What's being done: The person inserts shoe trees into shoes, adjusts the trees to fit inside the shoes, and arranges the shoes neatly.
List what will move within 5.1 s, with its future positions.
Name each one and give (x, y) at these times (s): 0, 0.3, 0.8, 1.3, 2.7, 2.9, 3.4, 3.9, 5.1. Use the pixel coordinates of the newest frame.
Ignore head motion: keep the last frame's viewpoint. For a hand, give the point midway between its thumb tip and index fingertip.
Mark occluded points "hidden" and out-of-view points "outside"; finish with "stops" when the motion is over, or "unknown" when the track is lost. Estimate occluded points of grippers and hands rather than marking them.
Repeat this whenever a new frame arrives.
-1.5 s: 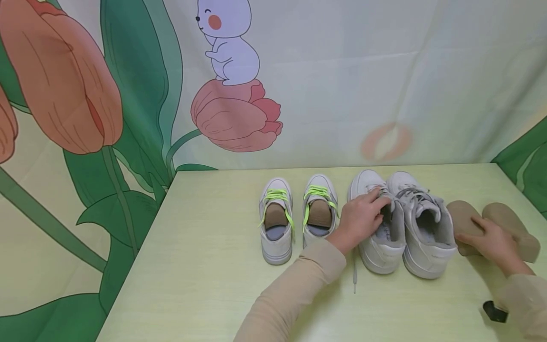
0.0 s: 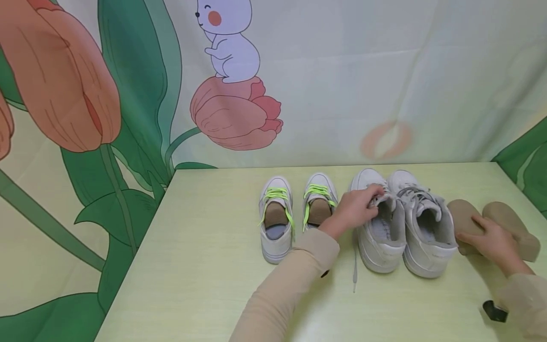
brown shoe tree: (467, 224) (467, 224) (467, 224) (467, 224) (467, 224) (467, 224) (471, 222) (474, 215) (471, 207)

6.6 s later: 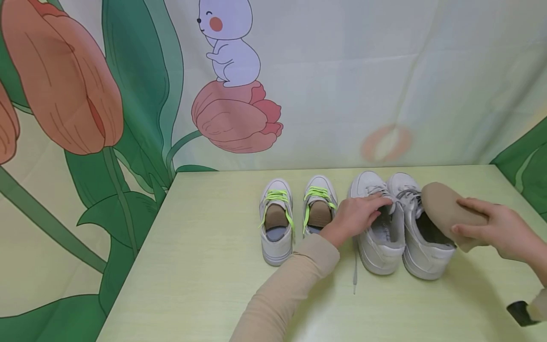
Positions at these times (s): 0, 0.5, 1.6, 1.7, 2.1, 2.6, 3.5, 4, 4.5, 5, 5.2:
brown shoe tree: (451, 215) (444, 219) (419, 232) (418, 232) (410, 234) (406, 232) (405, 233) (399, 237) (396, 235) stops
right hand: (428, 206) (422, 211) (401, 223) (400, 223) (393, 225) (388, 221) (382, 224) (375, 227) (373, 223) (369, 219) (370, 215)

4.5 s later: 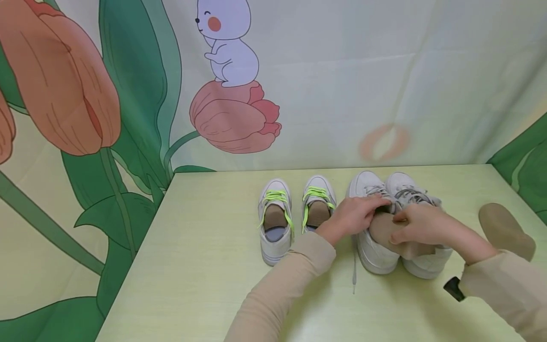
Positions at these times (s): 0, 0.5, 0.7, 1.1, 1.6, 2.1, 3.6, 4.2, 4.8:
brown shoe tree: (395, 235) (393, 231) (393, 231) (396, 230) (395, 229) (391, 226) (387, 222) stops
right hand: (372, 222) (368, 219) (368, 215) (376, 215) (376, 221) (372, 219) (365, 211) stops

